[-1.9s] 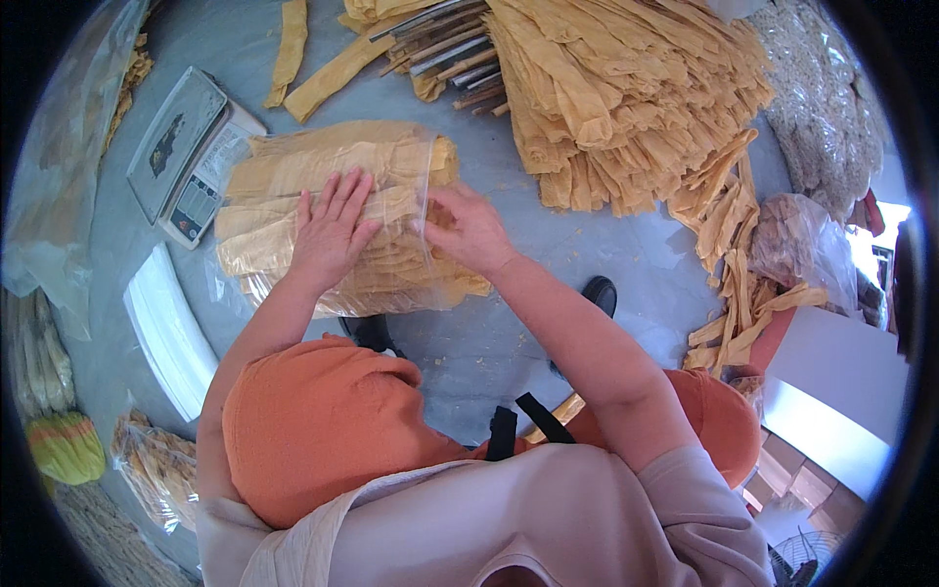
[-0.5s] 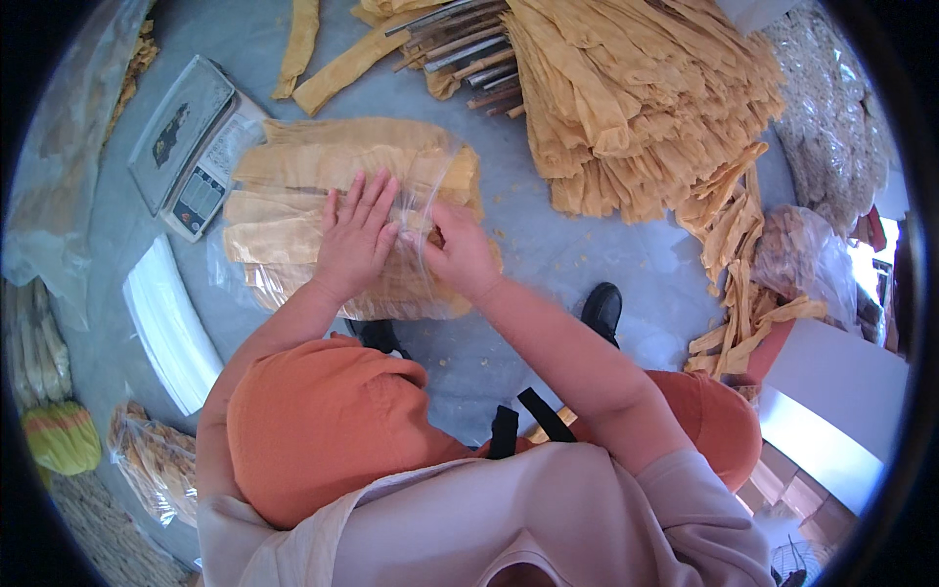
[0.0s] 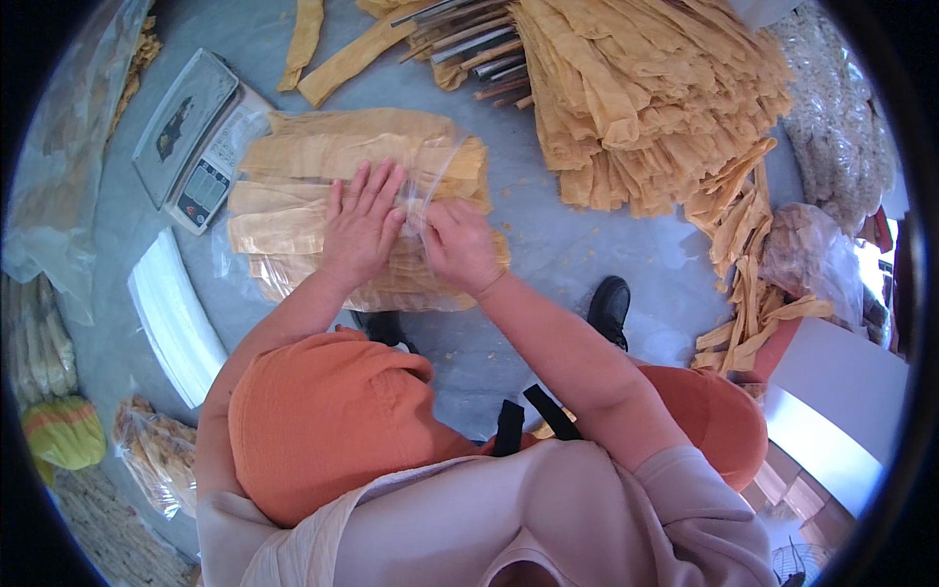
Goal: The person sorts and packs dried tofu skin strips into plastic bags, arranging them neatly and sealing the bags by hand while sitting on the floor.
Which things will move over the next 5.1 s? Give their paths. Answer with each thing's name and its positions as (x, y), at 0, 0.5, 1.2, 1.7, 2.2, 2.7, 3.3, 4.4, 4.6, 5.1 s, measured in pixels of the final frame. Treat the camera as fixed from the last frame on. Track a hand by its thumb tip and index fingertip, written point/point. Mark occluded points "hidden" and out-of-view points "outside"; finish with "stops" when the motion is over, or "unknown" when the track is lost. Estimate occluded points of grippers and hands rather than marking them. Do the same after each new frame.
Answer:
clear plastic bag of tofu skin: (358, 210) (352, 212) (387, 212) (371, 206) (370, 202) (369, 204) (356, 206) (380, 204) (374, 211) (360, 213)
small tofu skin scrap: hidden hidden hidden hidden hidden hidden (448, 230) (607, 259) hidden hidden
left hand: (400, 211)/(398, 168) (396, 211)/(396, 168) (420, 224)/(405, 167) (440, 216)/(421, 157) unknown
right hand: (426, 227)/(434, 221) (468, 243)/(473, 239) (725, 266)/(719, 264) (466, 220)/(483, 217) (460, 222)/(471, 212) (453, 228)/(458, 216) (435, 231)/(449, 214) (619, 263)/(617, 266) (779, 289)/(756, 297) (472, 252)/(469, 229)

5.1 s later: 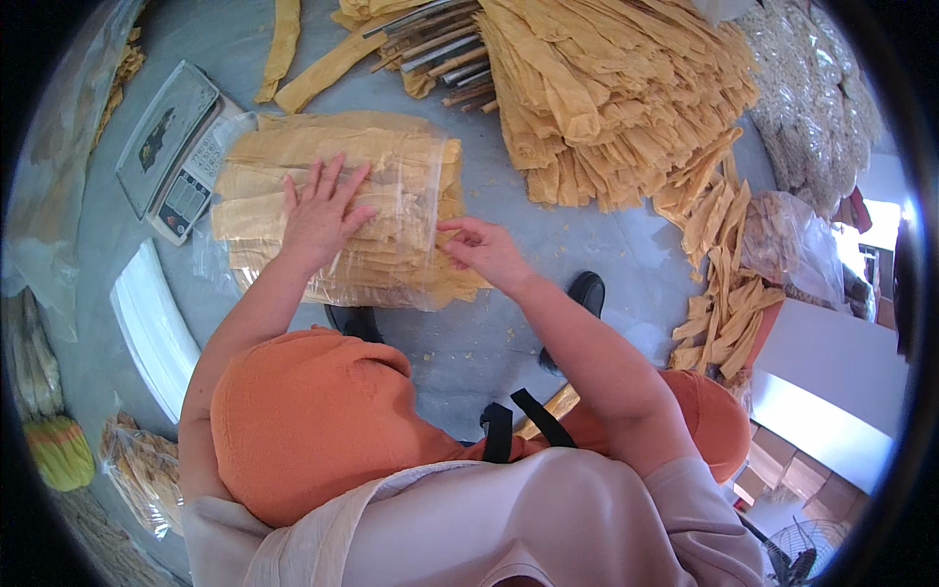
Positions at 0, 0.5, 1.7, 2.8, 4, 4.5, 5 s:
clear plastic bag of tofu skin: (335, 210) (328, 207) (329, 207) (336, 205) (389, 252) stops
left hand: (367, 209)/(361, 165) (369, 210)/(361, 166) (369, 225)/(364, 174) (224, 187)/(237, 193) (301, 154)/(306, 115) (384, 255)/(391, 203) (397, 237)/(402, 184)
right hand: (443, 248)/(439, 227) (420, 253)/(423, 221) (403, 241)/(415, 225) (433, 212)/(428, 223) (752, 302)/(756, 290) (685, 328)/(686, 316) (677, 311)/(677, 304)

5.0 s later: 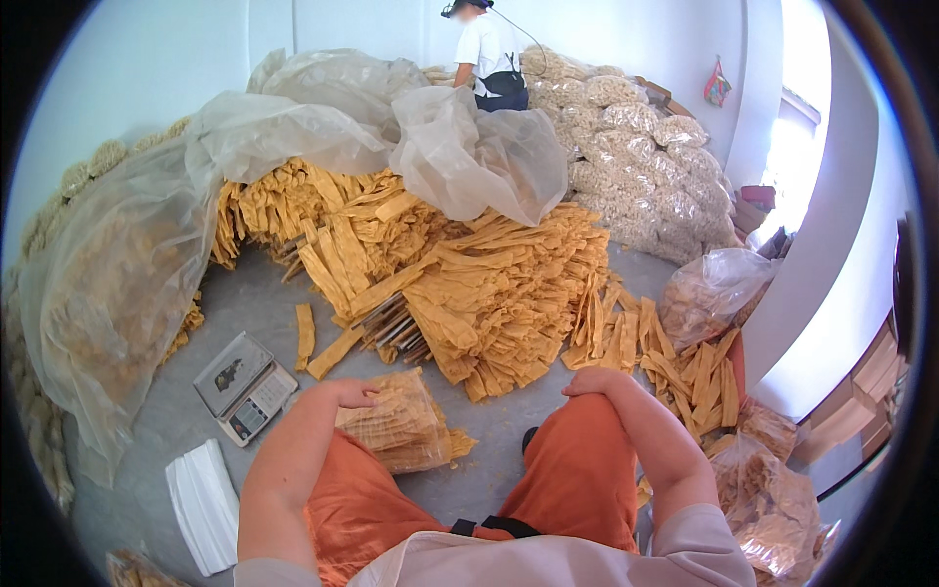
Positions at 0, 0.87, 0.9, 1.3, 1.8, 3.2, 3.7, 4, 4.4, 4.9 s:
clear plastic bag of tofu skin: (390, 423) (390, 423) (390, 423) (390, 423) (371, 431) (416, 445) (397, 431) (356, 381) (251, 383) (249, 379)
left hand: (378, 406)/(380, 389) (360, 415)/(361, 399) (356, 419)/(358, 402) (305, 396)/(308, 386) (299, 429)/(293, 432) (295, 422)/(279, 410) (334, 446)/(347, 452) (285, 436)/(295, 440) (191, 420)/(198, 426) (299, 480)/(302, 479)
right hand: (561, 394)/(572, 395) (539, 400)/(550, 397) (534, 400)/(545, 397) (428, 392)/(432, 389) (424, 394)/(428, 399) (480, 415)/(479, 421) (423, 387)/(430, 397) (364, 319)/(365, 321) (271, 324)/(269, 328) (398, 438)/(400, 438)

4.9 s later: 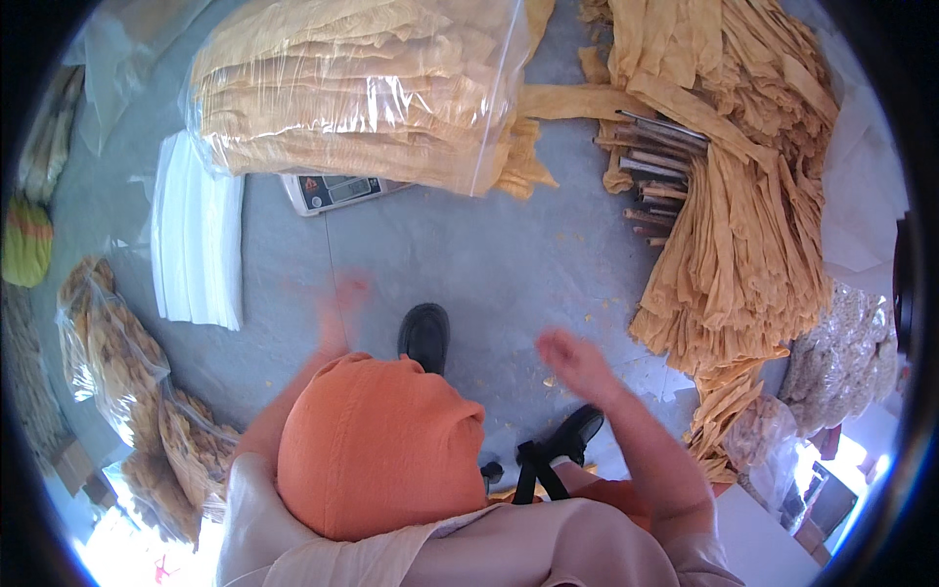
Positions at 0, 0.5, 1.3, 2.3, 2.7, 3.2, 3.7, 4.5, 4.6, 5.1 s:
long metal rod: (660, 126) (660, 126) (660, 126) (660, 126) (655, 115) (682, 200) (724, 312) (576, 514) (569, 513) (532, 500)
row of draped tofu skin strips: hidden hidden (709, 244) (709, 244) (709, 244) (720, 284) (775, 346) (779, 438) (777, 439) (720, 422)
left hand: (356, 292)/(363, 282) (448, 373)/(456, 363) (636, 567)/(667, 531) (653, 252)/(648, 218) (622, 114)/(626, 88) (645, 220)/(635, 198) (685, 332)/(662, 316) outside outside (426, 554)/(408, 549)
right hand: (551, 358)/(550, 349) (686, 448)/(690, 432) (691, 441)/(689, 422) (691, 478)/(697, 453) (690, 493)/(694, 470) (688, 500)/(695, 476) (656, 519)/(663, 497) (722, 336)/(713, 323) (709, 335)/(702, 323) (531, 448)/(522, 431)

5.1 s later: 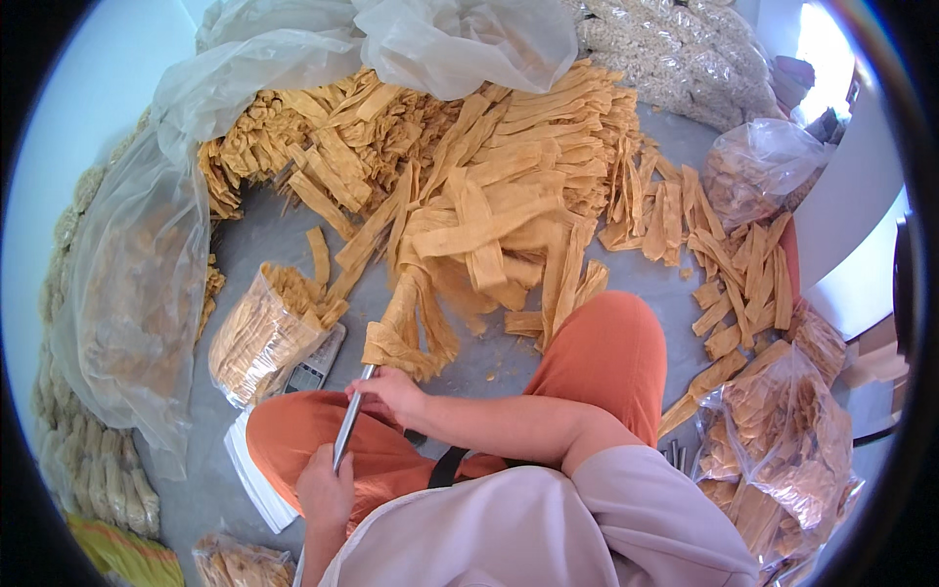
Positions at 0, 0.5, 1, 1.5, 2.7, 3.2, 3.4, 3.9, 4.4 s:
long metal rod: (359, 390) (351, 389) (369, 336) (687, 439) hidden hidden hidden hidden hidden
row of draped tofu skin strips: (477, 257) (529, 261) (527, 310) stops
handful of long tofu skin strips: hidden hidden hidden hidden (545, 271) (496, 282) (452, 289) (360, 301) (442, 292)
left hand: (345, 462)/(334, 462) (263, 546)/(250, 542) (191, 463)/(191, 483) (545, 308)/(550, 292) (442, 355)/(448, 341) (452, 330)/(450, 316) (470, 270)/(461, 252) (338, 269)/(330, 261) (451, 300)/(449, 267)
right hand: (357, 377)/(356, 377) (450, 238)/(443, 248) (591, 94)/(594, 76) (726, 529)/(742, 492) (612, 305)/(609, 296) (511, 287)/(507, 277) (483, 292)/(471, 281) (558, 311)/(538, 297) (423, 232)/(399, 208)

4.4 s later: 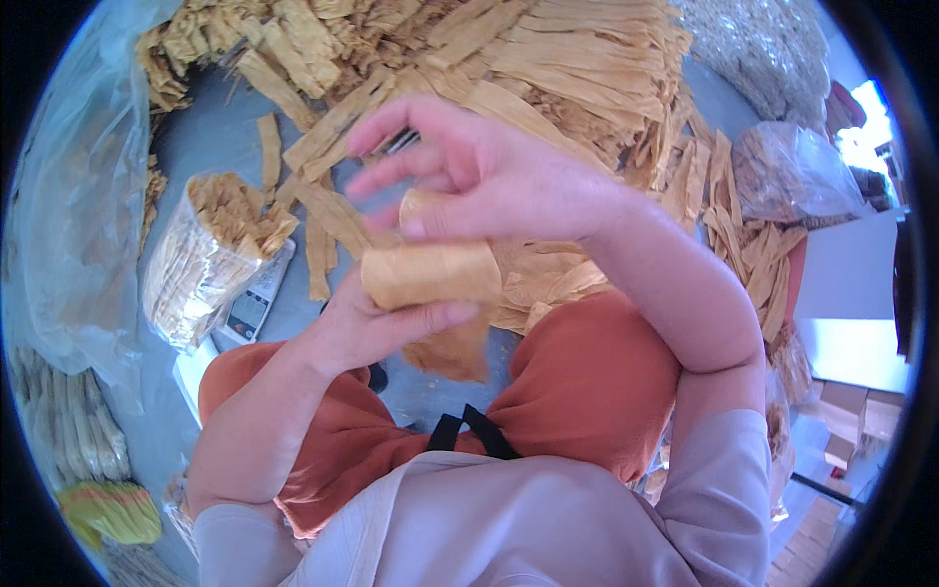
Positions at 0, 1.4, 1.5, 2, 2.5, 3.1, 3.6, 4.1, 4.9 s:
handful of long tofu skin strips: (437, 293) (259, 285) (269, 295) (312, 302) (384, 318) (355, 310) (290, 282) (341, 258) (296, 199)
left hand: (452, 315)/(453, 249) (205, 242)/(201, 212) (217, 245)/(213, 216) (282, 262)/(294, 219) (343, 297)/(379, 218) (316, 303)/(332, 203) (171, 203)/(195, 149) (261, 221)/(235, 175) (180, 164)/(178, 171)
right hand: (424, 213)/(377, 143) (542, 293)/(555, 285) (542, 297)/(557, 290) (572, 238)/(590, 233) (455, 365)/(455, 359) (402, 214)/(388, 175) (330, 367)/(318, 288) (309, 291)/(320, 215) (254, 206)/(272, 162)

